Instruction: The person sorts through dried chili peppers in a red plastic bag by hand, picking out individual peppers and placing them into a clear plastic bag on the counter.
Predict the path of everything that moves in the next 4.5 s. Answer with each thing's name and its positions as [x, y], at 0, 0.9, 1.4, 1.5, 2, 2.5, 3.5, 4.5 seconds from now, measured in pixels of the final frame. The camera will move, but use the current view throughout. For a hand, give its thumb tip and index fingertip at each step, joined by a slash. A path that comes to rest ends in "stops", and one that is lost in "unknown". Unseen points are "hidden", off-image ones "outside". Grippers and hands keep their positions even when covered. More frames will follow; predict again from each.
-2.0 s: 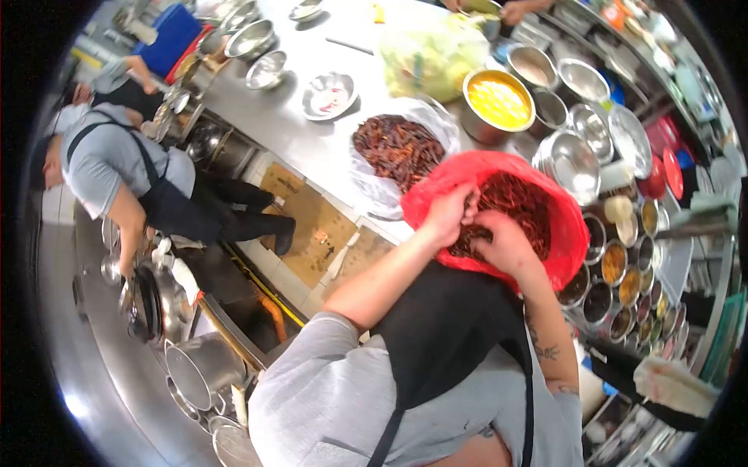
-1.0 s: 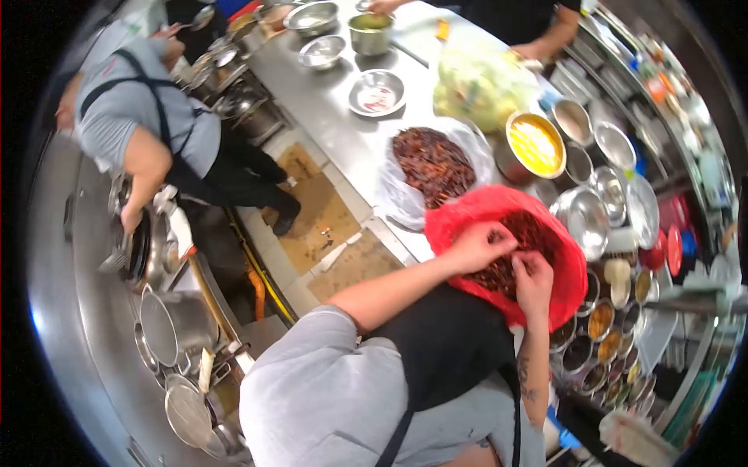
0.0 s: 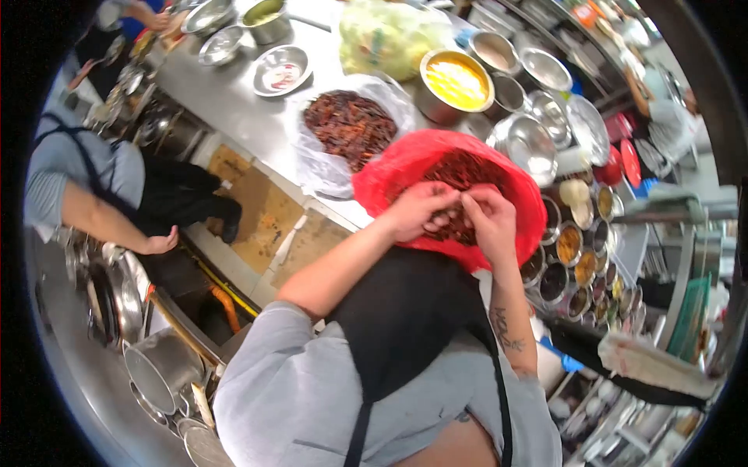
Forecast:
small bunch of dried chili peppers: [439, 214] [435, 186] [448, 197] [448, 196] [442, 209] [430, 208] [449, 204] [345, 107]
left hand: [453, 192]/[454, 202] [459, 188]/[454, 192] [465, 211]/[463, 209] [465, 205]/[462, 202] [454, 189]/[458, 192] [436, 186]/[439, 187] [468, 200]/[468, 205] [363, 97]/[361, 99]
right hand: [465, 198]/[463, 198] [470, 203]/[480, 182] [465, 219]/[463, 216] [469, 216]/[468, 213] [471, 202]/[490, 175] [469, 223]/[471, 193] [486, 218]/[485, 211] [497, 223]/[498, 211]

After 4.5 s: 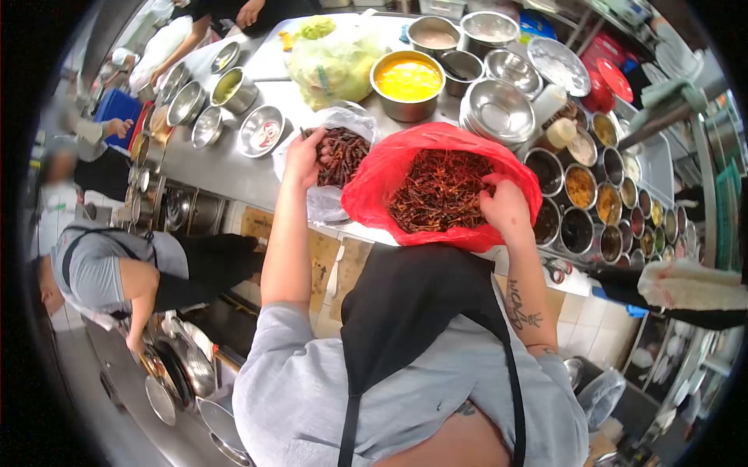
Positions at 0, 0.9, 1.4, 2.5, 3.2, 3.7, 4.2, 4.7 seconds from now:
small bunch of dried chili peppers: hidden hidden hidden [440, 191] [435, 181] [433, 187] [418, 191] [431, 187]
left hand: [324, 130]/[324, 132] [441, 182]/[441, 170] [449, 186]/[451, 179] [457, 199]/[447, 196] [448, 182]/[448, 182] [428, 166]/[436, 171] [427, 173]/[422, 188] [444, 190]/[437, 186]
right hand: [486, 193]/[486, 181] [469, 193]/[472, 180] [459, 187]/[456, 180] [460, 205]/[454, 194] [459, 192]/[457, 188] [455, 188]/[452, 186] [467, 194]/[466, 188] [482, 181]/[483, 167]

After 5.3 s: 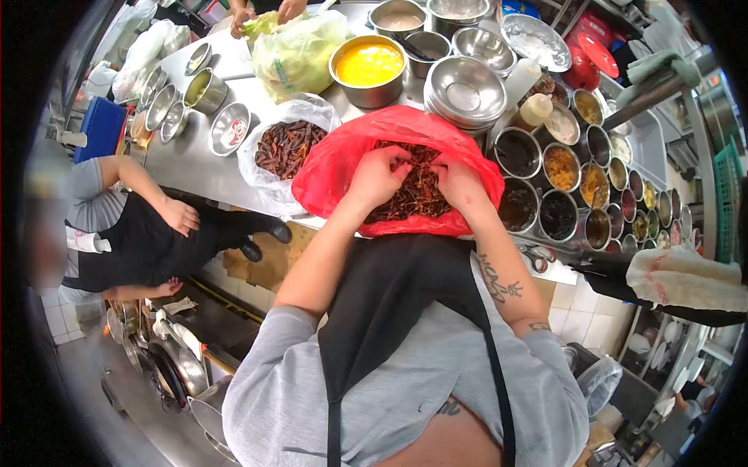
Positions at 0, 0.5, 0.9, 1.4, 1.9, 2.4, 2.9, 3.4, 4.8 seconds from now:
small bunch of dried chili peppers: [396, 165] [411, 164] [397, 163] [395, 170] [400, 181] [371, 178] [396, 182] [373, 174] [363, 174]
left hand: [409, 170]/[406, 159] [422, 167]/[424, 156] [415, 166]/[416, 164] [416, 175]/[412, 171] [416, 188]/[414, 180] [380, 168]/[376, 168] [413, 185]/[409, 177] [377, 160]/[379, 166] [377, 179]/[373, 171]
right hand: [439, 169]/[436, 163] [440, 158]/[434, 153] [434, 162]/[434, 154] [422, 171]/[423, 167] [424, 177]/[421, 178] [442, 196]/[441, 187] [417, 178]/[417, 177] [402, 163]/[402, 159] [392, 183]/[393, 177]

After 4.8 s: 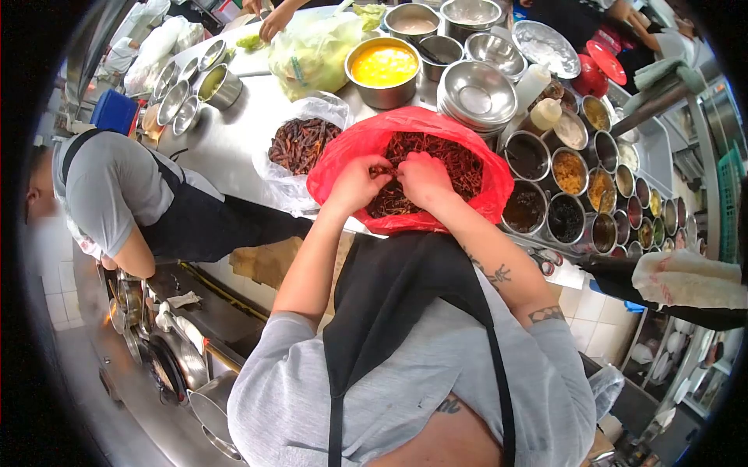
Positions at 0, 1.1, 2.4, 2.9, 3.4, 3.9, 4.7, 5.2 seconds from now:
small bunch of dried chili peppers: [376, 172] [383, 177] [391, 179] [365, 182] [364, 170] [375, 178] [320, 124] hidden
left hand: [390, 177]/[386, 169] [400, 181]/[397, 184] [406, 179]/[404, 172] [370, 157]/[376, 166] [385, 168]/[384, 169] [397, 184]/[396, 180] [345, 120]/[340, 108] [416, 180]/[419, 166]
right hand: [404, 181]/[405, 176] [407, 175]/[401, 167] [414, 172]/[411, 170] [412, 175]/[409, 160] [396, 181]/[399, 176] [405, 168]/[405, 172] [417, 192]/[416, 185] [423, 176]/[418, 163]

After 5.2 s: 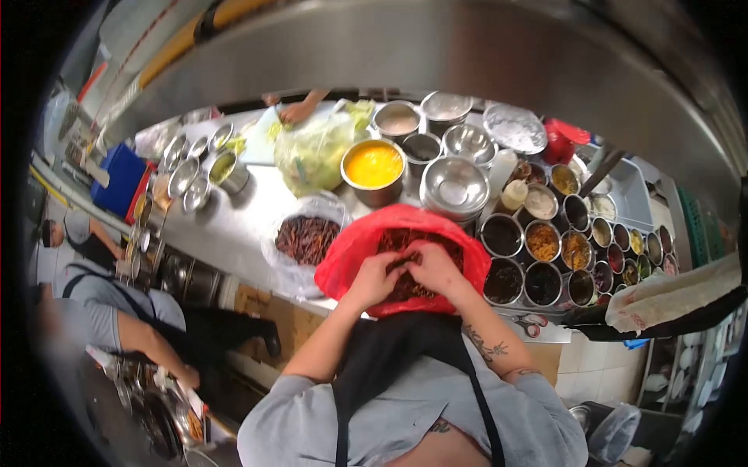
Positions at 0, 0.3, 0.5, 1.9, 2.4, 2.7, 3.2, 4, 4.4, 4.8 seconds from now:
left hand: [403, 270]/[406, 257] [404, 279]/[391, 239] [416, 292]/[401, 242] [415, 276]/[392, 238] [374, 260]/[370, 242] [396, 258]/[396, 249] [403, 264]/[402, 256] [398, 270]/[397, 265] [399, 266]/[399, 263] [387, 260]/[391, 256]
right hand: [410, 265]/[405, 254] [424, 250]/[429, 234] [419, 271]/[422, 243] [415, 275]/[420, 239] [441, 252]/[438, 241] [426, 251]/[421, 238] [417, 254]/[417, 234] [408, 260]/[408, 259] [412, 262]/[410, 262] [438, 273]/[427, 264]

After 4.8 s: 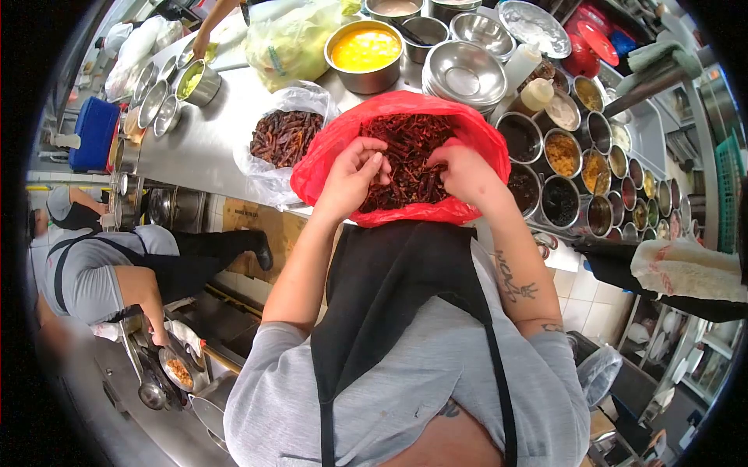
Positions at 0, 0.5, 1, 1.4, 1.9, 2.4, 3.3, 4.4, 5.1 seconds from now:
small bunch of dried chili peppers: [373, 162] [367, 172] [372, 168] [380, 170] [373, 164] [362, 171] [364, 162] [383, 165] [361, 147]
left hand: [381, 156]/[387, 150] [388, 168]/[386, 165] [393, 165]/[390, 160] [401, 167]/[398, 161] [386, 152]/[393, 158] [350, 154]/[362, 154] [381, 154]/[385, 157] [378, 144]/[383, 153] [379, 139]/[376, 143]
right hand: [445, 173]/[431, 162] [447, 180]/[435, 170] [430, 180]/[430, 170] [409, 168]/[410, 160] [408, 174]/[407, 171] [399, 162]/[395, 160] [398, 158]/[400, 156] [399, 157]/[398, 160] [396, 148]/[401, 137]

